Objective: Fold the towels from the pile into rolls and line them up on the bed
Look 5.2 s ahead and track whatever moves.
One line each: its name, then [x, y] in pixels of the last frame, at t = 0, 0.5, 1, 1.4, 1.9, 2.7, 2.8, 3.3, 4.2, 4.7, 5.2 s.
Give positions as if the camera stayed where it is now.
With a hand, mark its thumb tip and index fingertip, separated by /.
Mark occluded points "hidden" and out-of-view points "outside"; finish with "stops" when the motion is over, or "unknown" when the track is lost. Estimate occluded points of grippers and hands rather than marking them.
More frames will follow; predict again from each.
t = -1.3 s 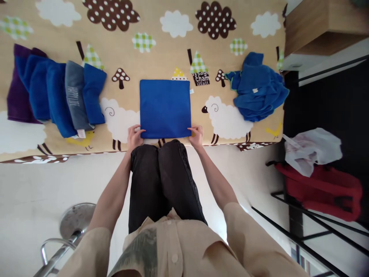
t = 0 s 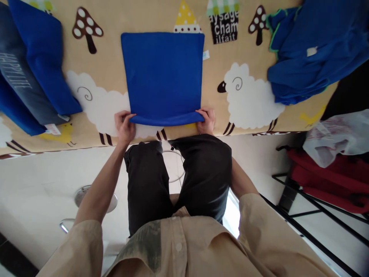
small square royal blue towel: [164, 81] [165, 83] [164, 82] [164, 82] [165, 82] [165, 82] [164, 82] [165, 82] [164, 93] stops
left hand: [132, 120]/[135, 115] [132, 119]/[131, 122] [134, 121]/[131, 122] [135, 122]/[132, 119] [139, 124]/[142, 114] [138, 122]/[136, 108] [136, 121]/[135, 107] [132, 116]/[132, 109] [130, 118]/[131, 116] [128, 120]/[128, 123] [134, 120]/[136, 115]
right hand: [198, 118]/[194, 111] [200, 111]/[199, 117] [201, 112]/[203, 119] [200, 113]/[202, 120] [200, 115]/[198, 114] [196, 120]/[194, 105] [198, 119]/[195, 105] [201, 113]/[198, 107] [200, 110]/[199, 117] [199, 111]/[201, 118] [198, 112]/[197, 109]

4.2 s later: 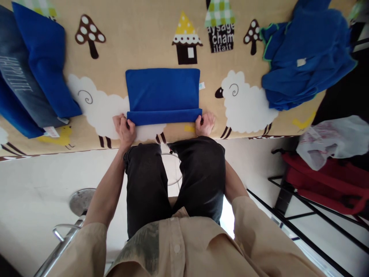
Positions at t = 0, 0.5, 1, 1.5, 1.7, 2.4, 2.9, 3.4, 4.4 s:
left hand: [130, 121]/[131, 119] [128, 123]/[128, 126] [134, 123]/[136, 118] [144, 126]/[138, 112] [138, 124]/[136, 111] [131, 110]/[130, 113] [129, 110]/[129, 118] [132, 114]/[130, 116] [140, 123]/[134, 105]
right hand: [199, 114]/[197, 121] [198, 115]/[200, 122] [197, 116]/[196, 112] [192, 119]/[194, 108] [192, 121]/[195, 107] [199, 106]/[197, 111] [200, 106]/[198, 115] [197, 109]/[198, 115] [190, 116]/[194, 101]

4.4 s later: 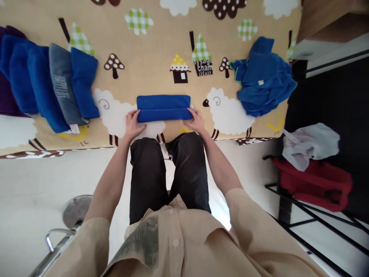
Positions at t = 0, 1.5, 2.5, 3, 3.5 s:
small square royal blue towel: [164, 109] [164, 108] [143, 105] [51, 112] [68, 107]
left hand: [145, 125]/[141, 110] [136, 107]/[135, 115] [124, 96]/[124, 98] [58, 108]/[46, 96] [70, 105]/[62, 97]
right hand: [185, 120]/[188, 108] [189, 107]/[192, 108] [173, 117]/[170, 113] [108, 124]/[105, 120] [110, 125]/[108, 120]

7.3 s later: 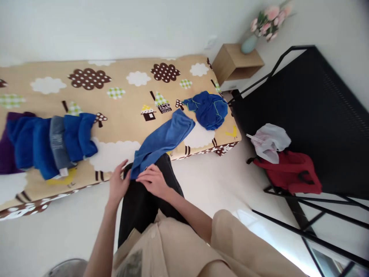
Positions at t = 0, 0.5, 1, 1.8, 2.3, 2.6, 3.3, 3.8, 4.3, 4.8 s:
long lighter blue towel: [163, 142] outside outside outside [186, 273] [178, 226] [180, 226] outside [187, 244] outside
left hand: [129, 173]/[130, 162] [138, 242]/[144, 238] [140, 251]/[139, 253] [136, 252]/[136, 254] [141, 216]/[154, 208] [158, 208]/[166, 203] [161, 218]/[163, 215] [138, 223]/[144, 214] [160, 217]/[161, 215] [140, 208]/[147, 203]
right hand: [139, 180]/[137, 184] [145, 240]/[147, 251] [152, 229]/[148, 221] [158, 220]/[155, 219] [164, 218]/[160, 218] [171, 212]/[168, 211] [177, 207]/[175, 203] [170, 211]/[167, 210] [166, 215]/[164, 215] [164, 220]/[162, 219]

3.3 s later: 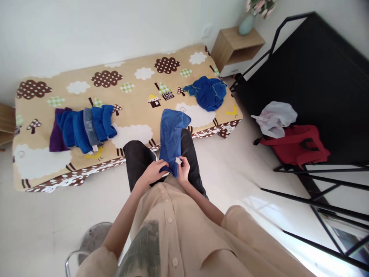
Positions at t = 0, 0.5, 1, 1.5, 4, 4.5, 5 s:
long lighter blue towel: [171, 138] [168, 139] [171, 135] [170, 135] [76, 157] [125, 112] [154, 122]
left hand: [167, 170]/[168, 169] [150, 167]/[153, 162] [166, 169]/[167, 167] [150, 158]/[155, 157] unknown
right hand: [178, 160]/[177, 160] [172, 162]/[171, 163] [169, 163]/[168, 166] [168, 165]/[167, 167] [180, 131]/[176, 130] [226, 78]/[225, 83] [220, 92]/[218, 93]

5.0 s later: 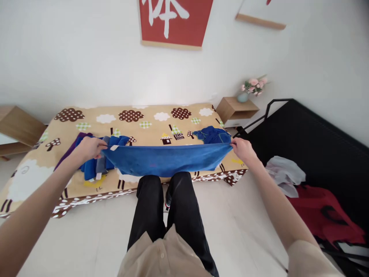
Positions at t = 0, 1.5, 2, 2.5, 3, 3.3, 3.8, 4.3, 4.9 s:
left hand: [109, 141]/[103, 145] [131, 170]/[132, 170] [133, 174]/[133, 177] [151, 163]/[152, 157] [150, 167]/[150, 158] stops
right hand: [231, 144]/[230, 145] [209, 163]/[208, 163] [211, 168]/[208, 167] [181, 159]/[182, 154] [197, 157]/[200, 152] [196, 157]/[199, 152] [174, 153]/[173, 148] [197, 145]/[200, 141] [176, 157]/[179, 152]

